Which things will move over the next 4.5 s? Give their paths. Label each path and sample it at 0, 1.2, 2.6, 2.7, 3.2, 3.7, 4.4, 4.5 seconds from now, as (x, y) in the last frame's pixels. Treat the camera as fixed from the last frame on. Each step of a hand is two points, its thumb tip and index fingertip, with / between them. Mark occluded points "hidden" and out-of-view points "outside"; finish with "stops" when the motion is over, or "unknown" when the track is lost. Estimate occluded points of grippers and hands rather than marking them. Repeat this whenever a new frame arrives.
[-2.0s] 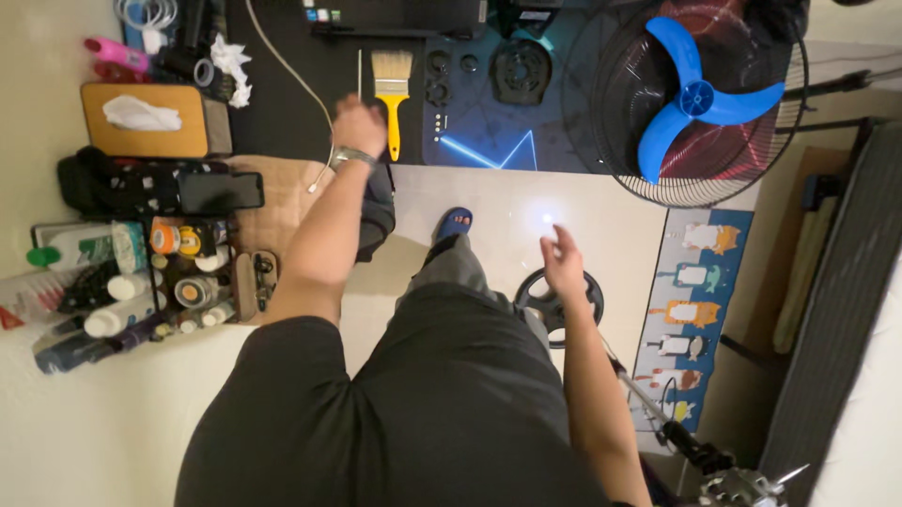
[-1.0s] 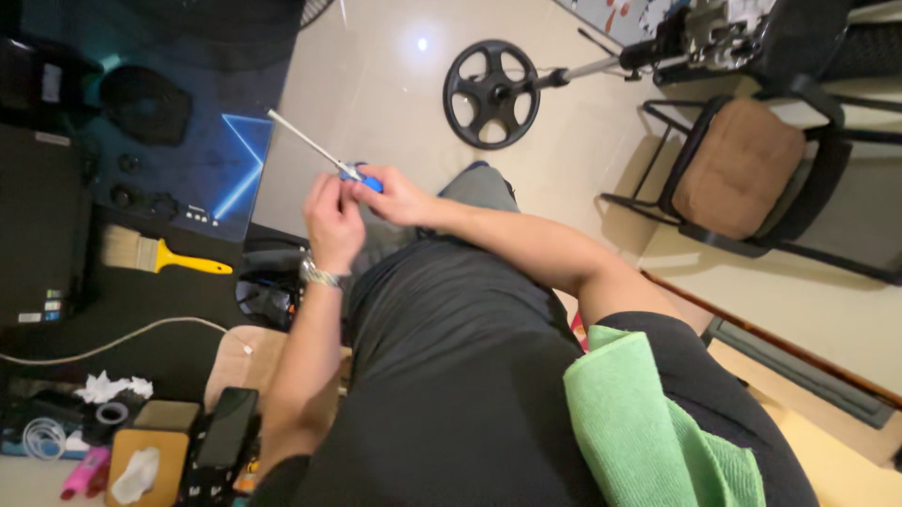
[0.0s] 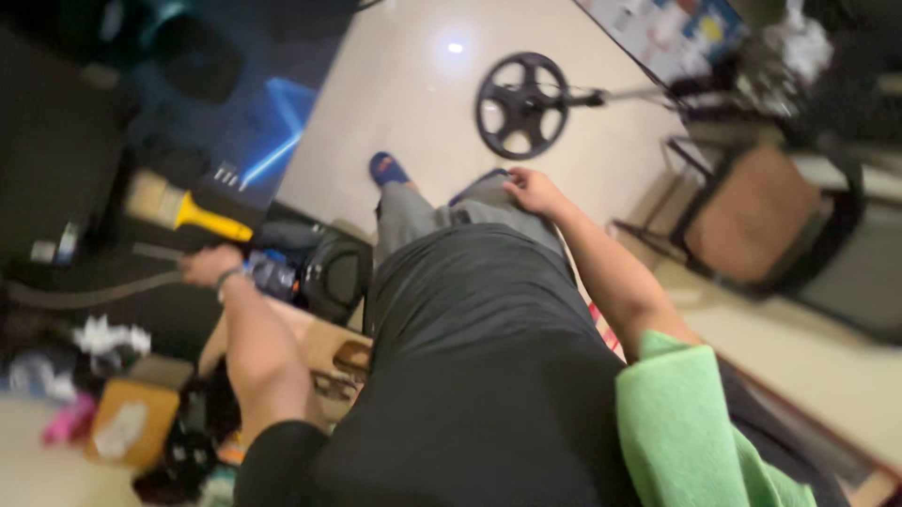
metal fan motor with black neck: (782, 59) (782, 59) (768, 72) (761, 72) (752, 77) stops
left hand: (207, 242)/(168, 256) (677, 126)/(676, 117) (712, 98)/(724, 77) (709, 93)/(725, 76) (684, 99)/(692, 85) stops
right hand: (504, 186)/(508, 171) (626, 234)/(623, 233) (677, 109)/(661, 107) (671, 110)/(658, 106) (673, 106)/(671, 105) (689, 115)/(680, 108) (677, 111)/(677, 104) (678, 113)/(687, 107)

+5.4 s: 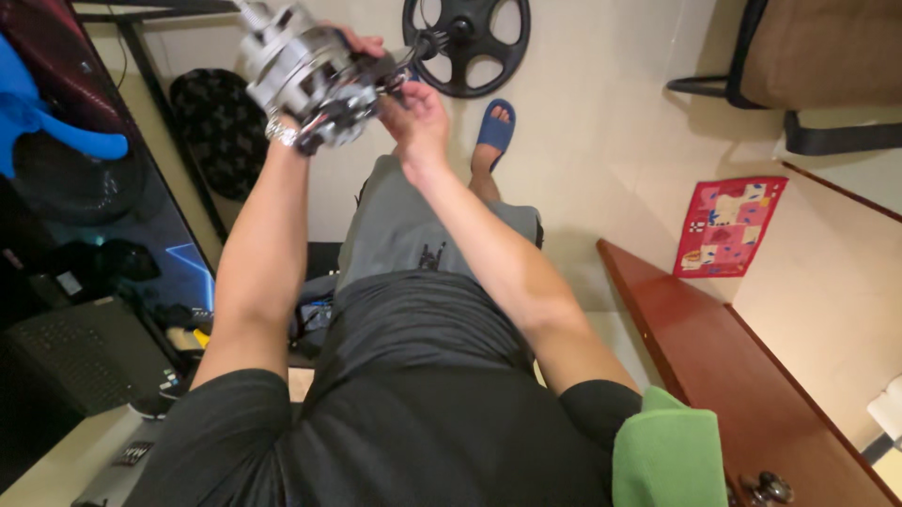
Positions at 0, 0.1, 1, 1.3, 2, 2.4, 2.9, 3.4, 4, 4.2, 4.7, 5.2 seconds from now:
metal fan motor with black neck: (313, 82) (287, 93) (330, 70) (394, 41) (438, 16) (436, 9) (431, 6) (429, 4) (431, 1) (432, 6) (427, 6) (412, 6)
left hand: (362, 84)/(354, 47) (349, 92)/(337, 62) (377, 53)/(379, 39) (419, 62)/(408, 19) (419, 41)/(413, 25) (430, 38)/(425, 16) (423, 36)/(426, 12) (431, 35)/(426, 5) (430, 39)/(429, 1) (431, 34)/(430, 0) (426, 34)/(428, 1) (423, 38)/outside
right hand: (386, 103)/(404, 86) (367, 106)/(388, 89) (393, 100)/(407, 69) (428, 64)/(439, 43) (433, 50)/(448, 34) (449, 54)/(452, 39) (442, 47)/(443, 30) (451, 46)/(447, 42) (451, 57)/(453, 44) (434, 57)/(452, 38) (445, 54)/(454, 40) (429, 54)/(448, 36)

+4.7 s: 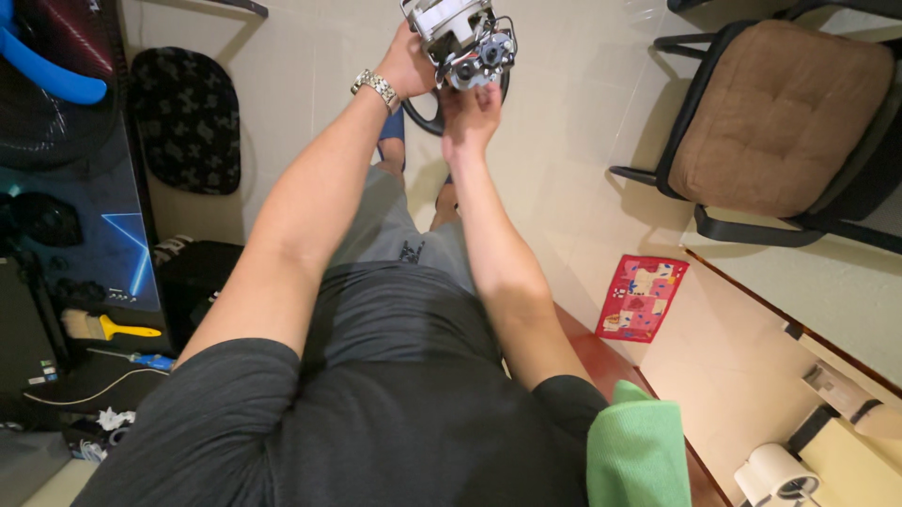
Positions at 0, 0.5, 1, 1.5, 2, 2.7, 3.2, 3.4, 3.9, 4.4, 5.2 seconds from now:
metal fan motor with black neck: (461, 39) (444, 37) (429, 32) (431, 31) (430, 27) (421, 33) (416, 9) outside outside (867, 109) outside
left hand: (456, 61)/(465, 35) (445, 66)/(442, 33) (439, 67)/(438, 52) (438, 66)/(437, 51) (438, 70)/(436, 53) (434, 70)/(432, 47) (436, 71)/(438, 41) (471, 49)/outside (525, 95)/(527, 61) (668, 259)/(719, 95) (758, 372)/(839, 286)
right hand: (465, 83)/(474, 74) (452, 79)/(471, 69) (470, 84)/(471, 84) (448, 86)/(467, 79) (466, 84)/(467, 77) (443, 75)/(463, 56) (436, 61)/(445, 48) (440, 53)/(447, 48) (511, 119)/(548, 83) (720, 183)/(717, 81) outside

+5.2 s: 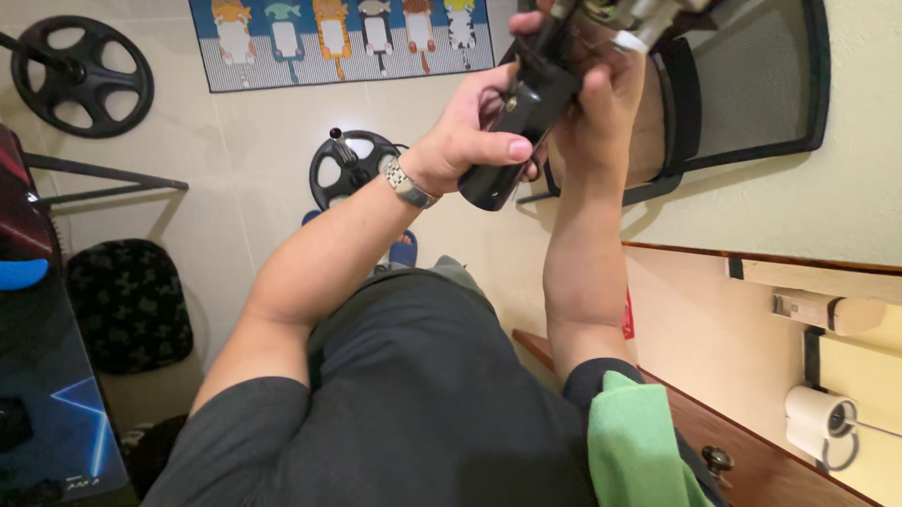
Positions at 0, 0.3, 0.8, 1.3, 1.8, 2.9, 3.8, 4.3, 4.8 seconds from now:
metal fan motor with black neck: (592, 31) (574, 19) (428, 9) (373, 28) (319, 62) outside outside outside outside
small black knob screw: hidden hidden hidden (511, 127) (493, 119) hidden hidden hidden hidden
left hand: (524, 151)/(546, 97) (509, 140)/(506, 46) (423, 69)/(474, 31) (327, 12)/(424, 38) (291, 54)/(354, 30) outside outside outside outside
right hand: (601, 93)/outside (526, 77)/(529, 27) (550, 67)/(534, 38) (572, 67)/(479, 48) (515, 87)/(466, 67) (91, 277)/(75, 282) outside outside outside

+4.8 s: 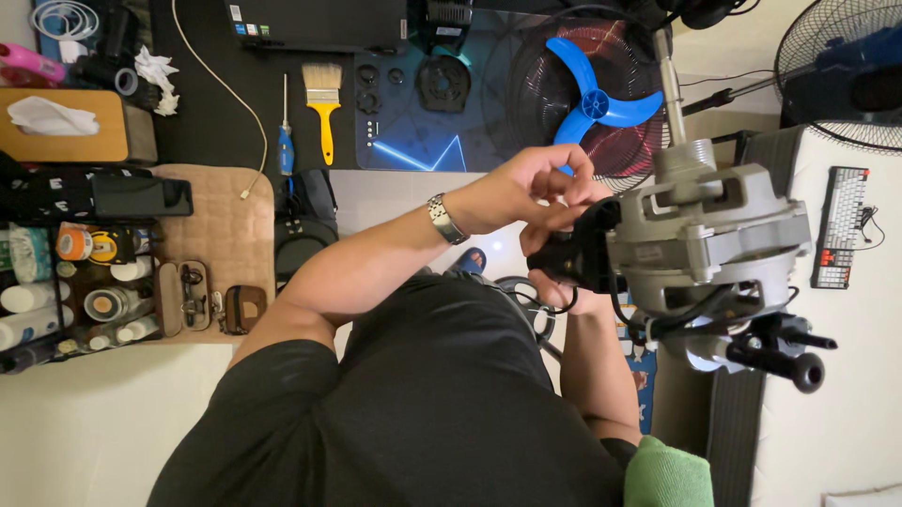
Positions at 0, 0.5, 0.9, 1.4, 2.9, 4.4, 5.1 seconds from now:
metal fan motor with black neck: (698, 253) (696, 219) (710, 242) (679, 224) (640, 71) (580, 69) (528, 99)
left hand: (577, 221)/(579, 189) (388, 83)/(390, 81) (395, 90)/(397, 90) (464, 110)/(459, 101) (567, 187)/(544, 71) (567, 127)/(562, 87) (513, 176)/(519, 121)
right hand: (527, 275)/(551, 223) (536, 252)/(579, 184) (558, 249)/(606, 198) (570, 242)/(593, 190) (502, 143)/(547, 91) (459, 195)/(464, 169) (562, 176)/(552, 178)

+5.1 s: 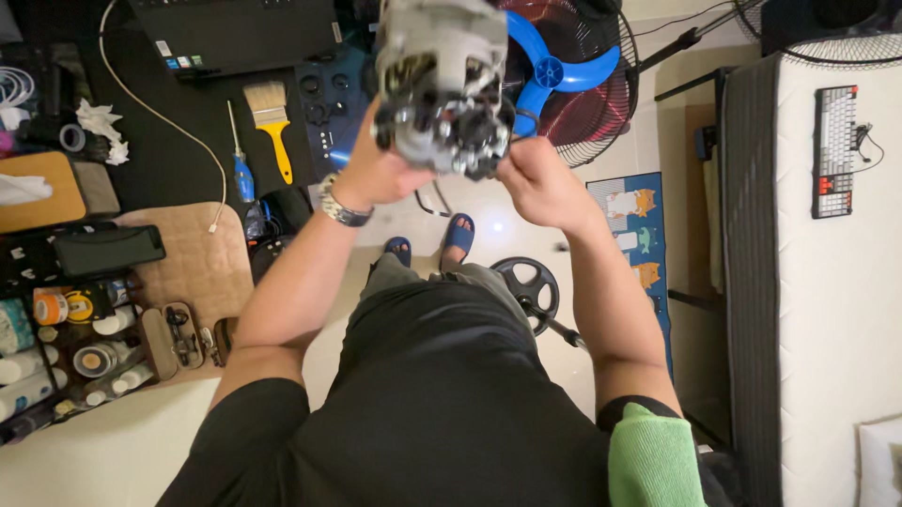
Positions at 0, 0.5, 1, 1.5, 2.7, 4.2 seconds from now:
metal fan motor with black neck: (444, 92) (379, 66) (330, 59) (443, 111) (374, 109) (437, 151)
wire fan grilles with blue blade: (550, 73) (550, 73) (550, 73) (550, 73) (550, 73) (564, 53)
left hand: (448, 172)/(439, 116) (449, 147)/(450, 113) (407, 133)/(400, 93) (456, 181)/(458, 151) (405, 166)/(379, 122) (401, 183)/(388, 137)
right hand: (498, 164)/(489, 167) (464, 192)/(474, 196) (510, 208)/(509, 214) (486, 155)/(477, 174) (402, 223)/(393, 183) (568, 154)/(574, 148)

